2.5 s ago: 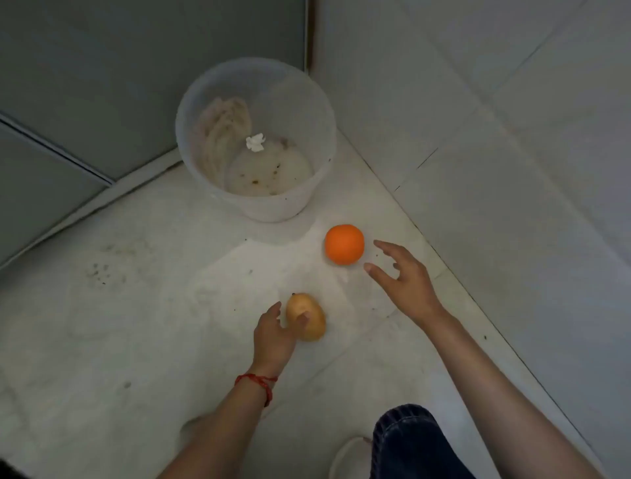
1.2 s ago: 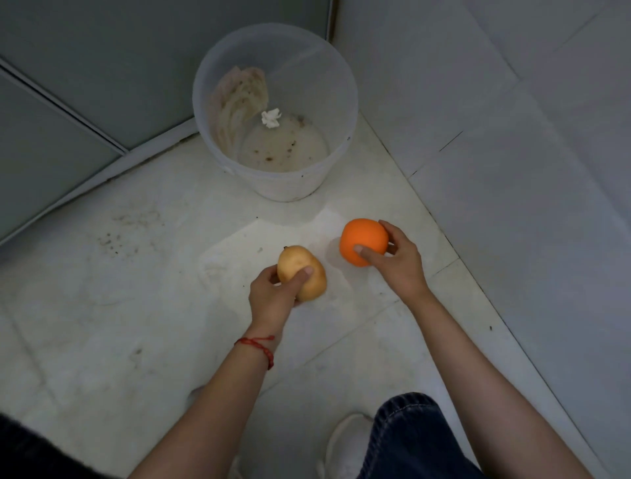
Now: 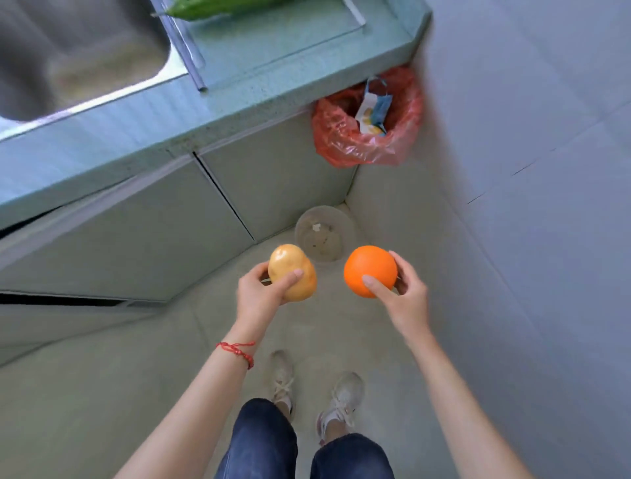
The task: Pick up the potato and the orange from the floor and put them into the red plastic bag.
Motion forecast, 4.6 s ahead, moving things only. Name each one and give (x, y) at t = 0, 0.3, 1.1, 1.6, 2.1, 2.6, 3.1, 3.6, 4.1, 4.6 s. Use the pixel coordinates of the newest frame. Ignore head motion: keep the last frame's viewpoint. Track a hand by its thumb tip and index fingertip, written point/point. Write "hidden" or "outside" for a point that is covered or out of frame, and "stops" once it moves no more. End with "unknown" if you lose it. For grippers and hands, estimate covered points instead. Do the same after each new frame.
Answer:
yellow-brown potato: (292, 272) (248, 250) (110, 269) outside outside outside outside hidden hidden hidden
orange: (371, 271) (347, 245) (198, 179) (77, 337) outside outside outside hidden hidden hidden
left hand: (299, 270)/(283, 264) (255, 246)/(244, 241) (110, 259)/(104, 266) outside outside outside outside unknown
right hand: (364, 278)/(385, 249) (339, 253)/(368, 216) (193, 190)/(198, 139) (77, 353)/(48, 299) outside outside unknown

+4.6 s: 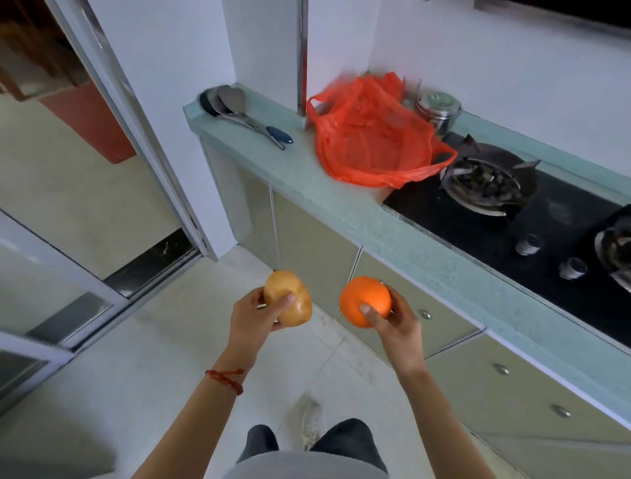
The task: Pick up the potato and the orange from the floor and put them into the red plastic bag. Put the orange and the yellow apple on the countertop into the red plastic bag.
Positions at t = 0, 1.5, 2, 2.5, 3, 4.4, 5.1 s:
yellow-brown potato: (288, 297) (349, 104) (371, 106) (379, 106) (380, 102) (376, 97) hidden
orange: (365, 301) (379, 107) (399, 102) (400, 108) (398, 103) (395, 107) hidden
left hand: (291, 293)/(279, 292) (353, 120)/(348, 120) (375, 119)/(368, 124) (383, 122)/(377, 125) (385, 112)/(377, 122) (398, 188)/(411, 185) (424, 312)/(457, 316)
right hand: (359, 306)/(379, 282) (379, 134)/(399, 137) (397, 124)/(415, 130) (398, 126)/(416, 135) (399, 123)/(420, 132) (424, 219)/(454, 234) (405, 382)/(427, 441)

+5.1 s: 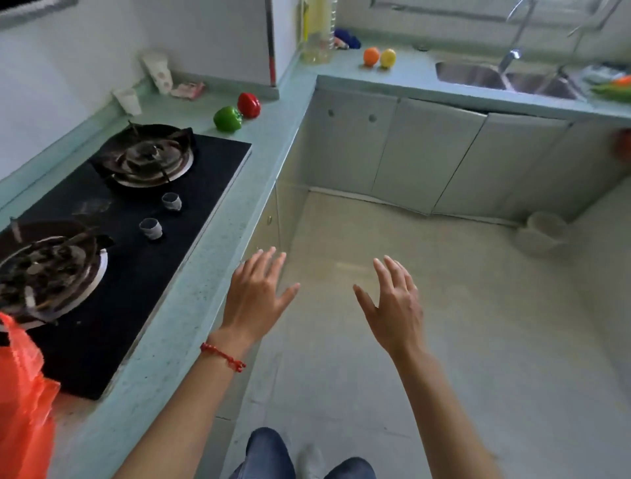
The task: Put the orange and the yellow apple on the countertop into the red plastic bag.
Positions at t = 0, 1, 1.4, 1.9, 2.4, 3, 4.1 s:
left hand: (297, 284)/(278, 263) (358, 204)/(341, 195) (383, 161)/(366, 159) (375, 111)/(362, 114) (376, 81)/(366, 85) (376, 57)/(369, 50) (369, 54)/(358, 59)
right hand: (359, 283)/(377, 265) (413, 208)/(427, 204) (433, 161)/(442, 160) (413, 112)/(422, 109) (407, 82)/(415, 80) (398, 56)/(405, 53) (385, 51)/(392, 59)

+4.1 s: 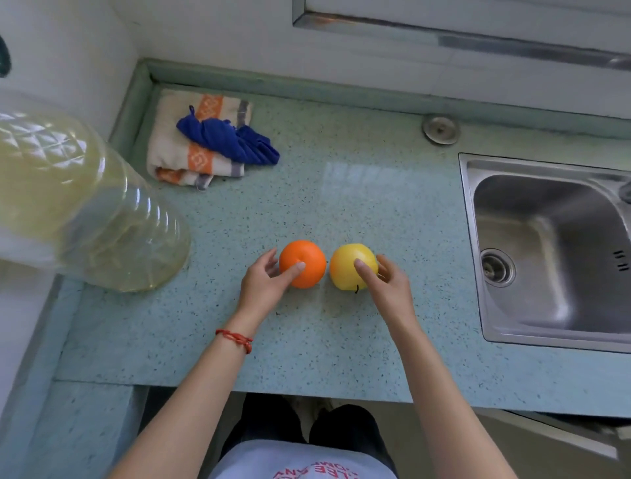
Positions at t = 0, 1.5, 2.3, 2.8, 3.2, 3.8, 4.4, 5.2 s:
orange: (303, 264) (446, 348) outside outside outside outside hidden hidden
yellow apple: (353, 267) (539, 412) outside outside outside outside hidden hidden
left hand: (303, 264)/(276, 247) (457, 354)/(432, 319) outside outside outside outside unknown
right hand: (355, 262)/(375, 252) (543, 415)/(554, 403) outside outside outside unknown

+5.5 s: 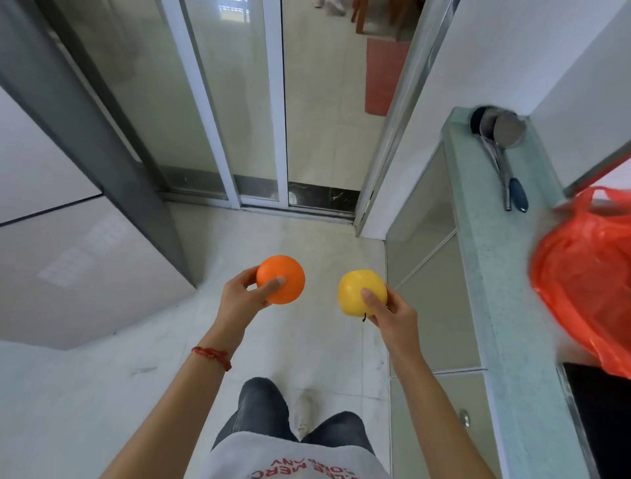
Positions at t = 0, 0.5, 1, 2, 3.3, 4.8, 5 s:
orange: (280, 279) (311, 193) (364, 166) (507, 245) outside outside outside
yellow apple: (362, 293) (374, 223) (410, 208) (531, 329) outside stops
left hand: (282, 276)/(268, 265) (311, 184)/(300, 178) (368, 159)/(364, 153) (523, 241)/(508, 239) outside outside outside
right hand: (361, 290)/(369, 283) (372, 210)/(380, 210) (410, 194)/(418, 193) (544, 316)/(555, 322) outside outside outside

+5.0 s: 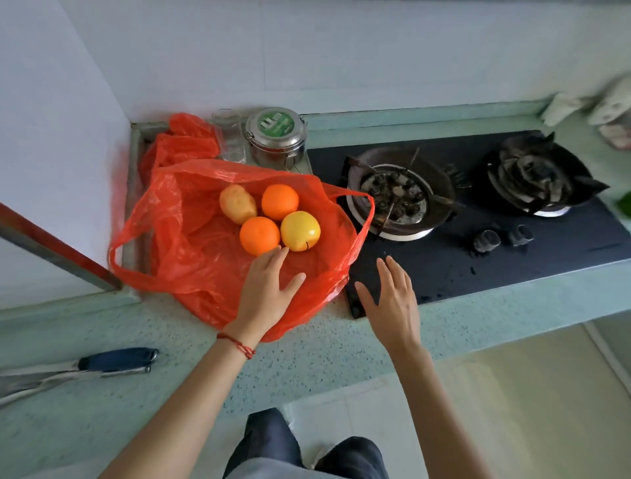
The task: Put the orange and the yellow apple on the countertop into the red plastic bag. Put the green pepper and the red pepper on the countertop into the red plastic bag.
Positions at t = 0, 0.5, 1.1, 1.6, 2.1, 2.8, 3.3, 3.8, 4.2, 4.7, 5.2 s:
left hand: (304, 273)/(286, 249) (415, 347)/(395, 313) (598, 466)/(594, 410) outside outside outside outside outside outside outside outside
right hand: (358, 283)/(380, 259) (478, 374)/(508, 355) outside outside outside outside outside outside outside outside outside

